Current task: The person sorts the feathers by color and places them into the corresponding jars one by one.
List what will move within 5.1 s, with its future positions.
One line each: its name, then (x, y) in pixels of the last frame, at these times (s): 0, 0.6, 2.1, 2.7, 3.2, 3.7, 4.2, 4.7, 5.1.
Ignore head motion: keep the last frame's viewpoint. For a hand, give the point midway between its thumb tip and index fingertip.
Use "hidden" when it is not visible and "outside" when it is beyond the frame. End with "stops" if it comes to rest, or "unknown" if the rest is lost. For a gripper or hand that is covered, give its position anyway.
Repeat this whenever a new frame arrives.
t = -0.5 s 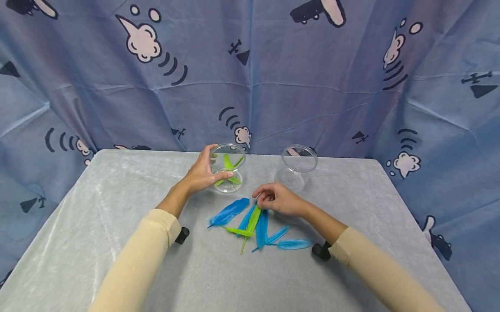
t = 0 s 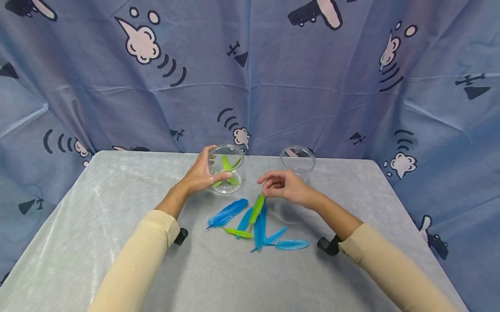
green feather: (257, 210) (259, 175) (238, 155) (230, 165) (231, 175) stops
right hand: (269, 188) (280, 156) (260, 140) (244, 151) (247, 158) (254, 178) (253, 203) (252, 223) (252, 231)

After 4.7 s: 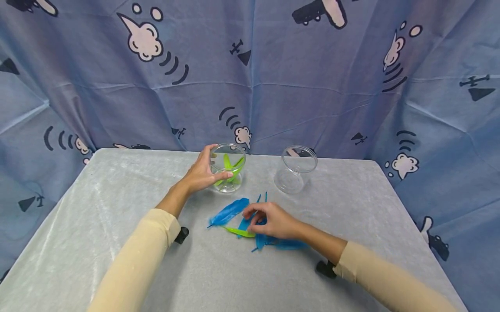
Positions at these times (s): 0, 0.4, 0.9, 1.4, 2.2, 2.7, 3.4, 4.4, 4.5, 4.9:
green feather: (240, 232) (239, 232) (238, 233) (239, 233) (241, 222) (248, 203) (253, 173) (246, 156) (244, 157) (237, 161)
right hand: (253, 223) (254, 231) (255, 231) (256, 230) (259, 214) (265, 192) (271, 163) (263, 145) (260, 146) (249, 150)

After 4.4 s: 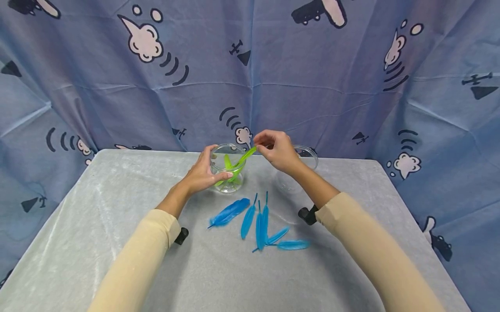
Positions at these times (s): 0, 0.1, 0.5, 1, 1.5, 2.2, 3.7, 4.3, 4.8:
green feather: (246, 156) (245, 157) (238, 161) (232, 167) (234, 176) stops
left hand: (234, 159) (234, 159) (234, 159) (233, 159) (233, 159) (233, 159) (238, 163) (240, 200) (243, 203)
right hand: (263, 145) (260, 146) (249, 150) (242, 157) (244, 157) (303, 139) (305, 160) stops

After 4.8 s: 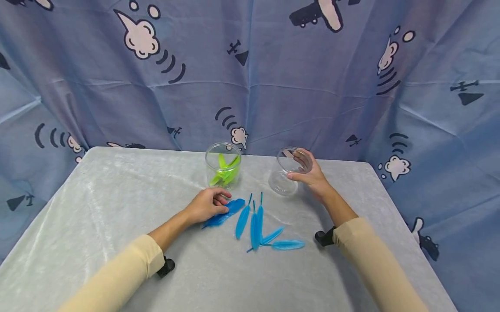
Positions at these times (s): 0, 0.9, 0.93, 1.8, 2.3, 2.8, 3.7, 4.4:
broad dark blue feather: (226, 213) (244, 203) (246, 201) (270, 162) (281, 149) (291, 146) (292, 162) (280, 174)
left hand: (238, 203) (256, 191) (257, 189) (279, 151) (289, 139) (297, 137) (298, 156) (293, 158)

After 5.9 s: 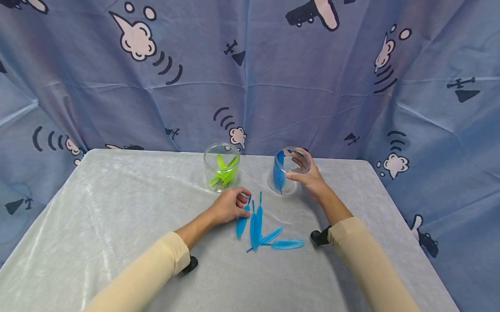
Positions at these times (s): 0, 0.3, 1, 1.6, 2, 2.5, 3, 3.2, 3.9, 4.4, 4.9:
light blue feather: (242, 222) (242, 222) (242, 222) (243, 218) (250, 208) (263, 187) (276, 155) (282, 153) (285, 153) (286, 162) (286, 176)
left hand: (259, 205) (259, 204) (257, 201) (259, 196) (263, 187) (271, 167) (279, 145) (281, 141) (285, 142) (291, 155) (297, 162)

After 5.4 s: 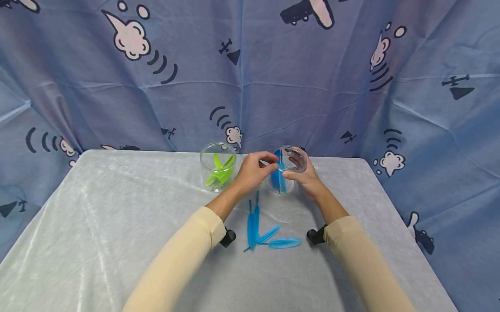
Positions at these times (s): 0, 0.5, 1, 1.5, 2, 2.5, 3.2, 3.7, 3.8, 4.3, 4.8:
light blue feather: (251, 231) (251, 231) (251, 231) (251, 231) (252, 231) (273, 224) (276, 201) (282, 175) (283, 172) (283, 165) (282, 155)
left hand: (286, 163) (270, 179) (263, 193) (261, 201) (260, 204) (261, 205) (263, 188) (266, 168) (268, 166) (272, 153) (275, 147)

